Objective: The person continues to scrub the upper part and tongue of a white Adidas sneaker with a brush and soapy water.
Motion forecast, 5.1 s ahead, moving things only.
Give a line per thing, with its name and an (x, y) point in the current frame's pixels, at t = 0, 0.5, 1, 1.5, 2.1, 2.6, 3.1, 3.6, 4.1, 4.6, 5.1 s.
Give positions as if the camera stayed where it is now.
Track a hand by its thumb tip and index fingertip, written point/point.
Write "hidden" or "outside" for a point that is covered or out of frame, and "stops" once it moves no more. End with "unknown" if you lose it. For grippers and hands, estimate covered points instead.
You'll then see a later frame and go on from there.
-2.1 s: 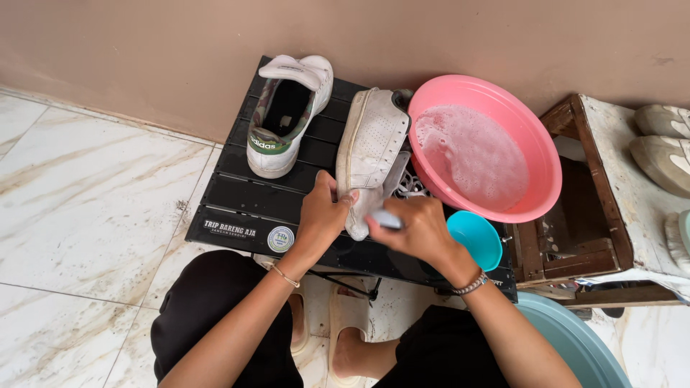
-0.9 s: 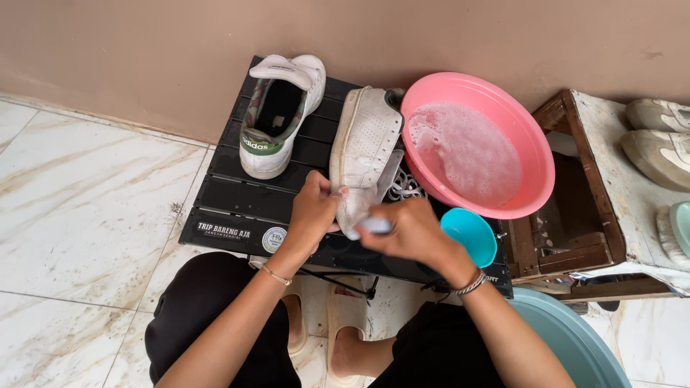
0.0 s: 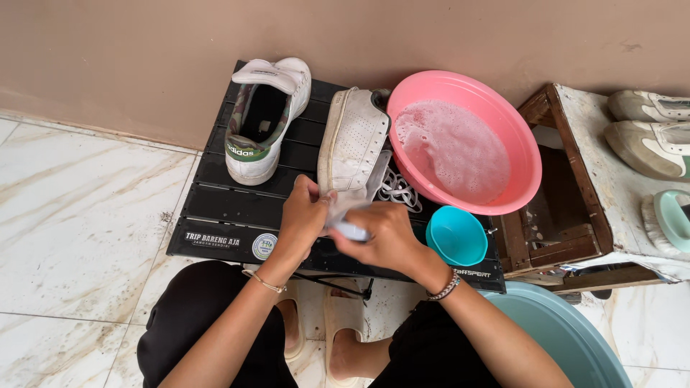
white Adidas sneaker: (353, 158) (352, 160) (349, 160) (344, 158) (339, 155) (336, 156) (337, 158) (341, 168) (344, 173) (347, 179) (343, 180)
pale blue scrub brush: (350, 230) (363, 223) (382, 204) (351, 222) (355, 223) (354, 233) (365, 208) (386, 197) (343, 232) (356, 228) (374, 217)
left hand: (331, 191)/(322, 195) (331, 190)/(322, 194) (343, 200)/(320, 193) (331, 197)/(315, 191) (329, 193)/(314, 188) (316, 180)/(303, 182) (331, 194)/(294, 183) (328, 191)/(309, 180) (336, 188)/(316, 159) (353, 165)/(332, 131) (334, 167)/(331, 160)
right hand: (329, 229)/(353, 239) (348, 229)/(367, 229) (373, 190)/(380, 207) (338, 223)/(353, 243) (343, 224)/(363, 242) (336, 239)/(359, 250) (357, 209)/(365, 210) (376, 202)/(382, 196) (336, 239)/(340, 235) (347, 233)/(350, 228) (358, 221)/(362, 213)

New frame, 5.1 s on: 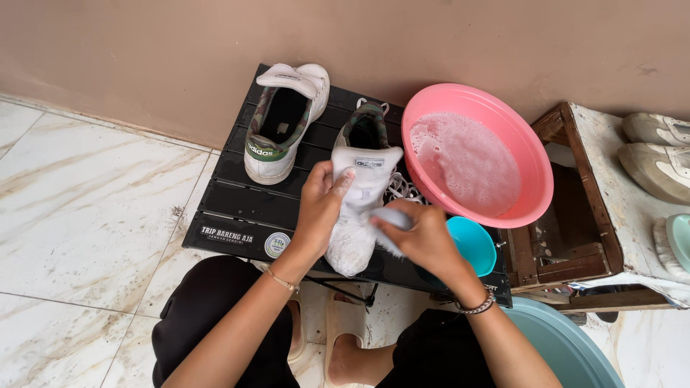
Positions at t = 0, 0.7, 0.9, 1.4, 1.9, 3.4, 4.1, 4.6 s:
pale blue scrub brush: (388, 223) (379, 214) (384, 202) (394, 190) (382, 220) (373, 222) (378, 202) (388, 215)
left hand: (352, 172)/(349, 165) (363, 220)/(375, 201) (360, 218)/(368, 202) (366, 218)/(369, 203) (354, 210)/(362, 203) (354, 205)/(359, 197) (353, 220)/(364, 204) (347, 211)/(363, 199)
right hand: (372, 225)/(376, 218) (361, 215)/(366, 214) (366, 201)/(372, 199) (385, 184)/(394, 188) (363, 224)/(374, 224) (359, 220)/(367, 223) (361, 205)/(373, 206) (376, 216)/(384, 215)

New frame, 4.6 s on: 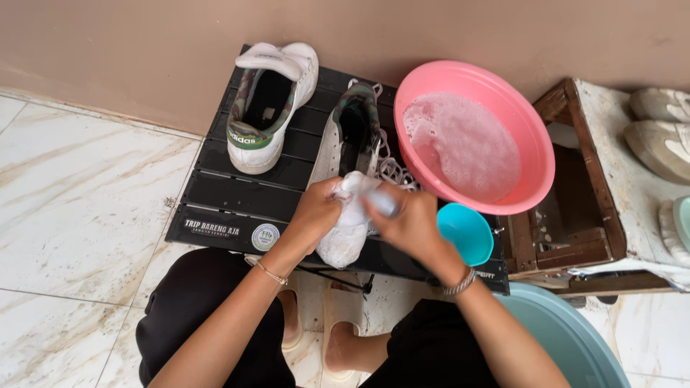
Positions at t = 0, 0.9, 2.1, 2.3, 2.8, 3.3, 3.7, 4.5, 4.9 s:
pale blue scrub brush: (378, 203) (391, 187) (343, 218) (373, 182) (374, 178) (342, 195) (340, 214) (340, 224) (335, 219)
left hand: (337, 199)/(354, 186) (354, 182)/(351, 170) (339, 180)/(344, 179) (344, 184)/(342, 177) (337, 181)/(344, 170) (328, 174)/(342, 167) (329, 178)/(341, 168) (333, 180)/(346, 173) (333, 175)/(344, 167)
right hand: (365, 204)/(374, 203) (383, 185)/(395, 191) (324, 221)/(334, 215) (359, 180)/(374, 179) (362, 174)/(374, 179) (328, 199)/(340, 197) (321, 213)/(334, 217) (325, 227)/(339, 232) (320, 225)/(336, 225)

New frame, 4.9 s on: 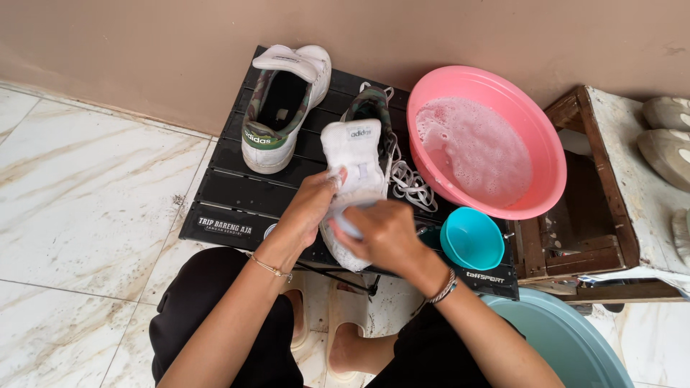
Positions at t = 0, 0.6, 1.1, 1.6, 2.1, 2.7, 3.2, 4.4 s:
pale blue scrub brush: (349, 221) (362, 196) (431, 171) (381, 203) (436, 197) (369, 216) (370, 217) (351, 256)
left hand: (347, 177)/(358, 170) (356, 163)/(368, 150) (361, 150)/(363, 140) (363, 170)/(370, 162) (351, 226)/(354, 222) (347, 194)/(329, 185) (347, 195)/(349, 183) (346, 181)/(349, 171)
right hand: (334, 226)/(350, 227) (345, 199)/(360, 200) (431, 154)/(433, 166) (352, 216)/(369, 229) (427, 193)/(434, 202) (358, 217)/(368, 219) (353, 220)/(366, 218) (338, 262)/(355, 264)

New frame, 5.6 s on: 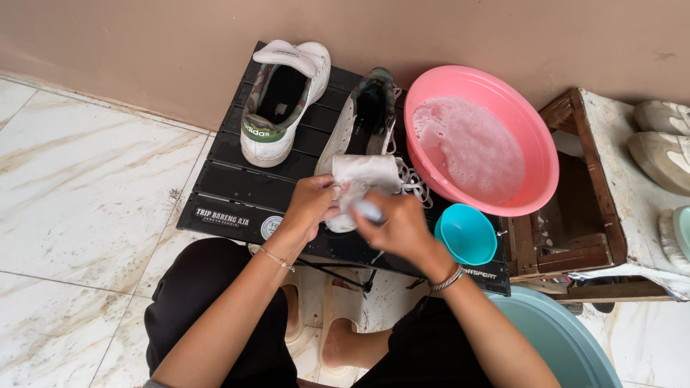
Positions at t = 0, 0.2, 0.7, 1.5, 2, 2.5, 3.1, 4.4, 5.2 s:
pale blue scrub brush: (367, 209) (355, 223) (375, 205) (382, 198) (374, 221) (371, 199) (377, 198) (394, 201) (378, 181)
right hand: (353, 210)/(363, 211) (342, 226)/(355, 230) (363, 207)/(374, 212) (371, 200)/(390, 208) (359, 225)/(371, 227) (356, 199)/(373, 205) (362, 198)/(378, 203) (385, 196)/(392, 200) (366, 171)/(373, 179)

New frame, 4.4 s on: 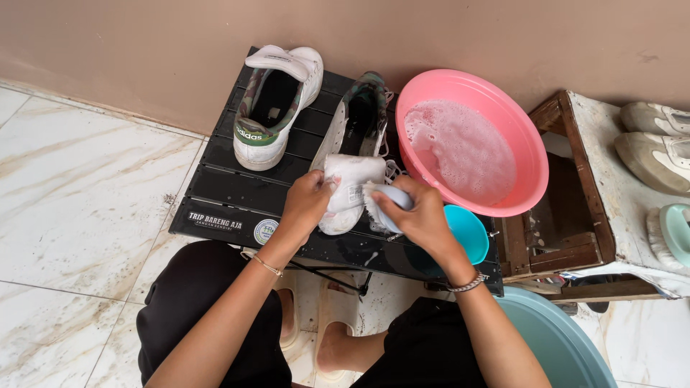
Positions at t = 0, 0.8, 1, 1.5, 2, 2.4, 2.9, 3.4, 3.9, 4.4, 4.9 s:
pale blue scrub brush: (386, 203) (370, 183) (359, 192) (363, 190) (367, 187) (370, 186) (359, 195) (363, 194) (376, 187) (346, 214) (374, 191)
left hand: (331, 184)/(333, 184) (345, 200)/(345, 191) (338, 200)/(339, 192) (345, 194)/(344, 189) (352, 193)/(342, 190) (353, 190)/(344, 188) (340, 197)/(333, 191) (344, 197)/(338, 192) (342, 198)/(332, 191) (340, 194)/(335, 191) (347, 197)/(338, 193)
right hand: (377, 197)/(384, 201) (357, 173)/(365, 181) (338, 185)/(347, 192) (345, 183)/(351, 191) (348, 180)/(356, 187) (354, 178)/(363, 187) (343, 192)/(352, 196) (344, 192)/(352, 198) (361, 181)/(371, 188) (332, 212)/(345, 221) (359, 184)/(368, 193)

